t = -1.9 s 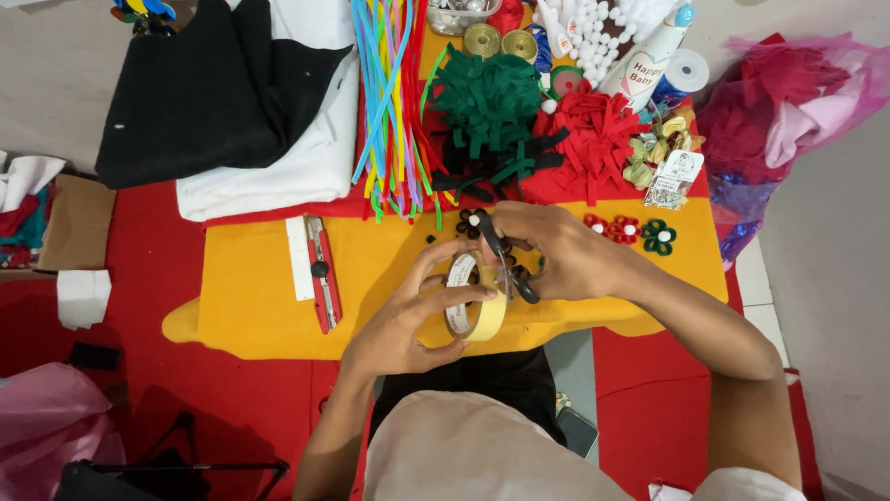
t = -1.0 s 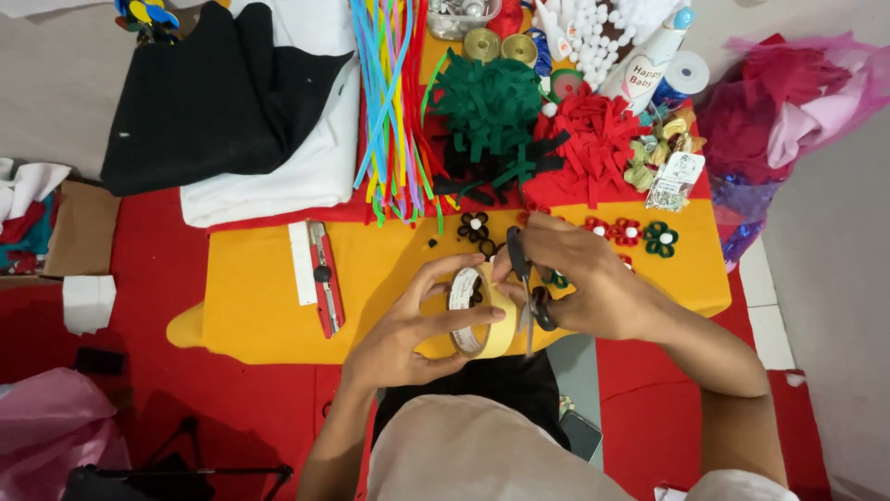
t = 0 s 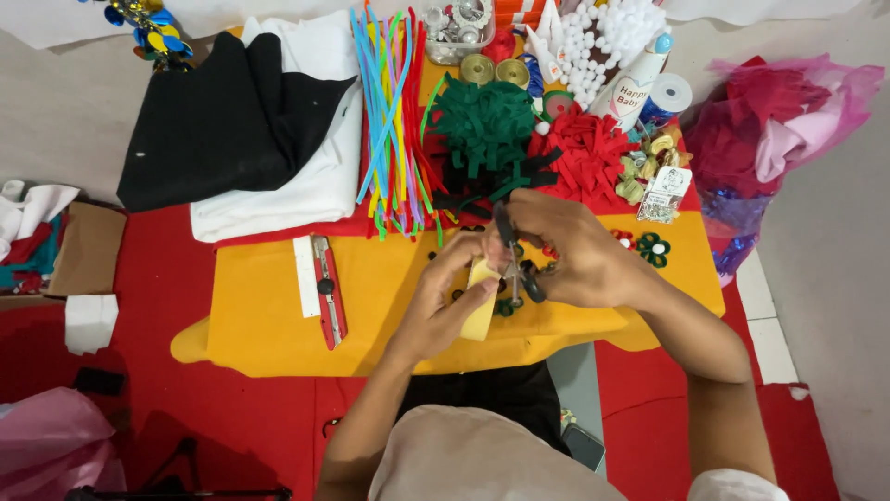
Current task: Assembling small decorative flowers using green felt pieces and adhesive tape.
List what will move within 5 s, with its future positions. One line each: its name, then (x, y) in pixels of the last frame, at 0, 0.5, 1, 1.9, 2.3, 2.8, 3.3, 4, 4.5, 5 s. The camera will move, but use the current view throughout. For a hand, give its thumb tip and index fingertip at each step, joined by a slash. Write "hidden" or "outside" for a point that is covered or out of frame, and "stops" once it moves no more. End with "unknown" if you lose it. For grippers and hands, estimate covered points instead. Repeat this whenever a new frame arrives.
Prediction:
roll of yellow adhesive tape: (480, 299) (482, 314) (478, 307) (482, 313) (446, 318) (376, 292) stops
black-handled scissors: (516, 264) (512, 259) (554, 271) (550, 283) (545, 262) (541, 262) (537, 293) (503, 164) stops
small snippet of yellow tape: hidden hidden hidden (496, 276) (495, 256) (493, 257) (494, 295) (441, 276) (438, 278) (476, 290)
left hand: (500, 281)/(507, 259) (506, 288)/(514, 295) (494, 282)/(512, 289) (503, 286)/(521, 293) (470, 298)/(483, 301) (420, 268)/(411, 264) (481, 291)/(482, 286) (434, 273)/(441, 269) (432, 278)/(434, 267) (476, 282)/(476, 249)
right hand: (500, 271)/(518, 255) (509, 272)/(510, 255) (546, 340)/(576, 284) (555, 318)/(584, 305) (569, 287)/(576, 277) (560, 290)/(571, 276) (553, 317)/(561, 296) (521, 185)/(516, 160) (523, 209)/(517, 213) (528, 212)/(535, 197)

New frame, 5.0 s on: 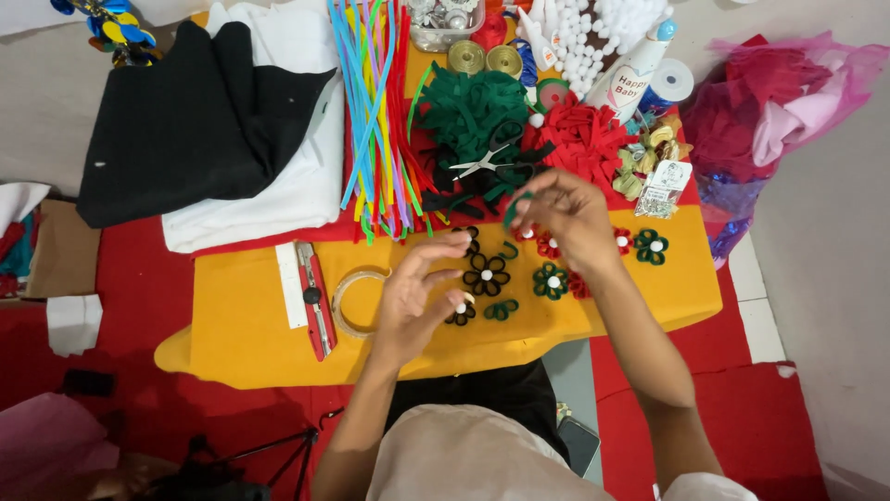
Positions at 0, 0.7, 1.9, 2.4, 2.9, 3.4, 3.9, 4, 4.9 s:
small snippet of yellow tape: (467, 296) (444, 311) (464, 313) (457, 310) (462, 314) (476, 320) (492, 315) (493, 316) (497, 299)
green felt strip petal: (517, 212) (492, 262) (488, 265) (489, 266) (488, 270) (485, 265) (492, 277) (496, 280) (479, 283)
left hand: (466, 289)/(466, 252) (437, 311)/(475, 259) (460, 313)/(490, 271) (453, 302)/(489, 261) (458, 312)/(486, 268) (475, 311)/(493, 273) (487, 307)/(494, 279) (489, 312)/(495, 281) (481, 288)/(477, 267)
right hand: (521, 207)/(527, 191) (505, 262)/(498, 254) (494, 267)/(495, 256) (486, 282)/(504, 257) (492, 278)/(497, 264) (500, 265)/(500, 261) (492, 306)/(485, 319) (502, 310)/(495, 318) (497, 302)/(508, 295)

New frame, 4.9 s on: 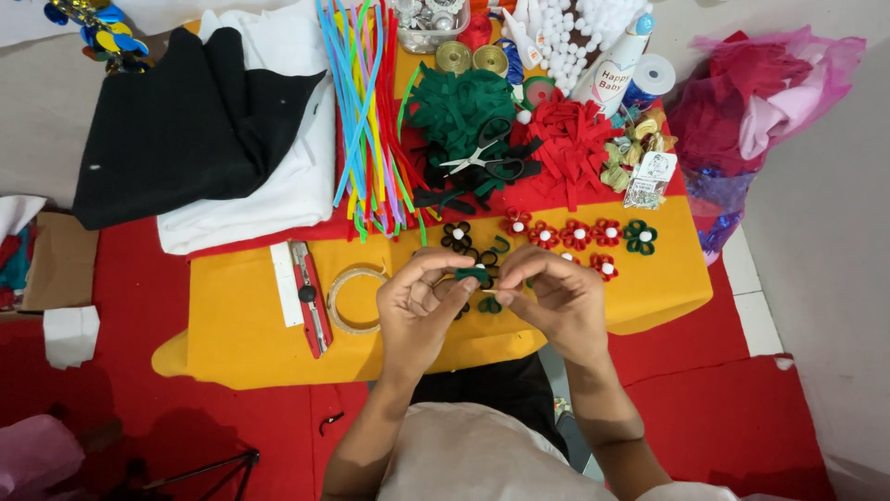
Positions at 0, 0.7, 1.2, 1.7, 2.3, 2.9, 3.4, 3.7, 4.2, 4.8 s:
small snippet of yellow tape: (489, 291) (495, 283) (492, 282) (493, 285) hidden hidden hidden (474, 274) (424, 278) (418, 277)
green felt strip petal: (471, 276) (484, 280) (484, 280) (483, 280) (491, 277) (484, 277) (481, 279) (480, 278) (423, 280) (417, 279)
left hand: (474, 280)/(469, 260) (500, 290)/(489, 268) (495, 284)/(493, 271) (490, 281)/(483, 265) (485, 283)/(478, 256) (478, 280)/(474, 265) (475, 277)/(479, 264) (474, 271)/(479, 261) (425, 278)/(426, 270) (419, 279)/(417, 272)
right hand: (490, 294)/(500, 286) (498, 277)/(503, 274) (503, 277)/(508, 266) (497, 277)/(497, 272) (507, 270)/(504, 269) (491, 270)/(496, 266) (489, 271)/(484, 270) (505, 271)/(499, 258) (502, 298)/(497, 296) (489, 289)/(491, 298)

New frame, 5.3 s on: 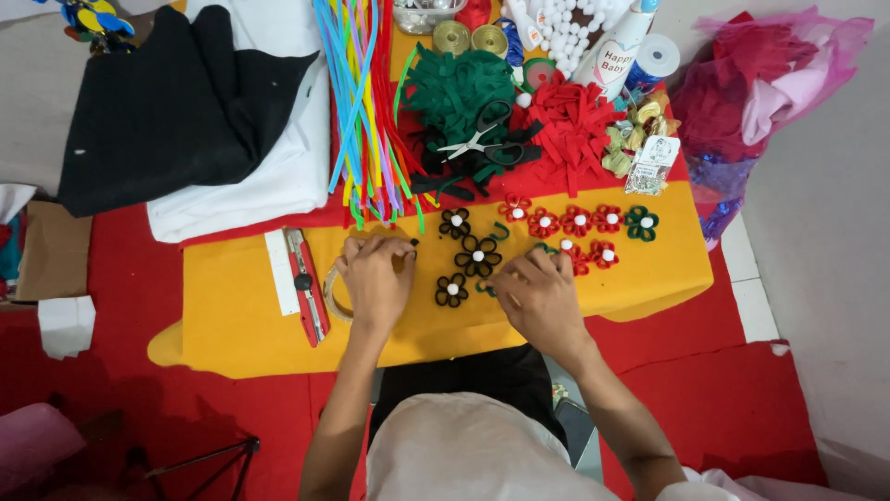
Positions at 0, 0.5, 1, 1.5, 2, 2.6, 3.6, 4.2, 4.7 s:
unfinished green felt flower: (488, 287) (428, 258) (423, 263) (429, 262) stops
left hand: (411, 254)/(413, 253) (410, 258)/(411, 255) (416, 261)/(416, 257) (420, 266)/(416, 256) (419, 262)/(417, 256) (419, 261)/(418, 258) (414, 279)/(413, 258) (409, 274)/(408, 249) (399, 293)/(387, 267)
right hand: (491, 274)/(496, 287) (442, 256)/(436, 257) (428, 245)/(434, 260) (438, 263)/(445, 256) (434, 256)/(442, 257) (438, 261)/(443, 259) (448, 258)/(447, 251) (499, 218)/(494, 210) (508, 241)/(506, 235)

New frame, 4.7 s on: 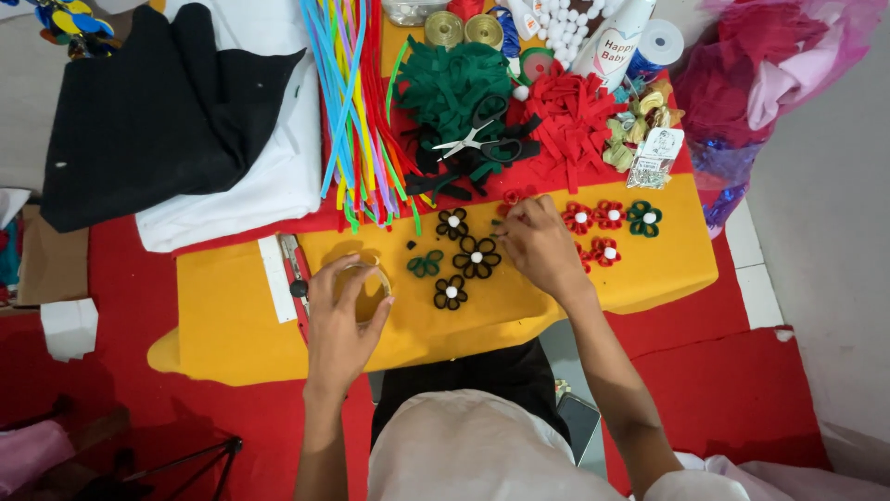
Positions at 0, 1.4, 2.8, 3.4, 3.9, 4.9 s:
roll of yellow adhesive tape: (356, 291) (356, 292) (417, 305) (418, 305) (435, 310) (440, 316)
black-handled scissors: (480, 141) (480, 141) (480, 139) (527, 205) (515, 288) (519, 290)
green felt strip petal: (499, 228) (497, 277) (490, 288) stops
left hand: (392, 297)/(379, 272) (490, 275)/(490, 269) (434, 363)/(417, 254) (438, 359)/(419, 260) (450, 367)/(442, 277) (453, 372)/(453, 288)
right hand: (501, 240)/(499, 233) (495, 273)/(496, 264) (507, 152)/(494, 113) (526, 252)/(529, 187) (537, 351)/(515, 279) (537, 339)/(540, 287)

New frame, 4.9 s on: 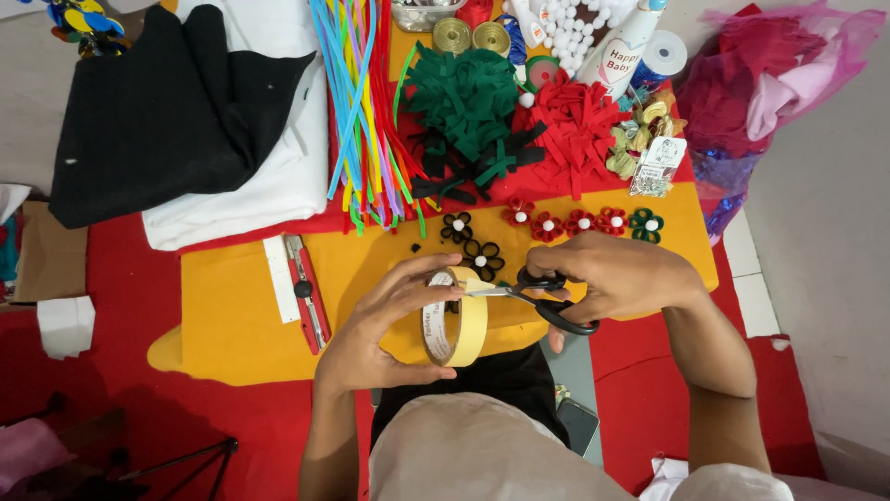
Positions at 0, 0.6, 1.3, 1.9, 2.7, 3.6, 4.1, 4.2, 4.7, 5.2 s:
roll of yellow adhesive tape: (455, 317) (392, 320) (350, 307) stops
black-handled scissors: (528, 294) (519, 269) (508, 292) (486, 155) (494, 162) stops
green felt strip petal: (503, 291) (503, 291) (503, 291) (503, 291) (508, 286) (494, 255) (485, 259) (483, 260) (481, 263) (483, 269)
small snippet of yellow tape: (477, 285) (471, 259) (450, 279) (450, 268) (540, 231) (539, 283) (502, 278) (496, 278) stops
left hand: (464, 373)/(466, 290) (400, 369)/(405, 294) (444, 280)/(443, 279) (442, 259)/(437, 263) (496, 282)/(500, 281) (488, 267)/(487, 262) (489, 271)/(485, 285) (488, 272)/(483, 286) (486, 275)/(480, 290) (496, 279)/(486, 283)
right hand: (546, 343)/(548, 292) (545, 285)/(547, 265) (534, 307)/(529, 276) (497, 164)/(498, 152) (549, 229)/(550, 223) (547, 279)/(555, 280) (504, 279)/(512, 289) (498, 276)/(503, 287) stops

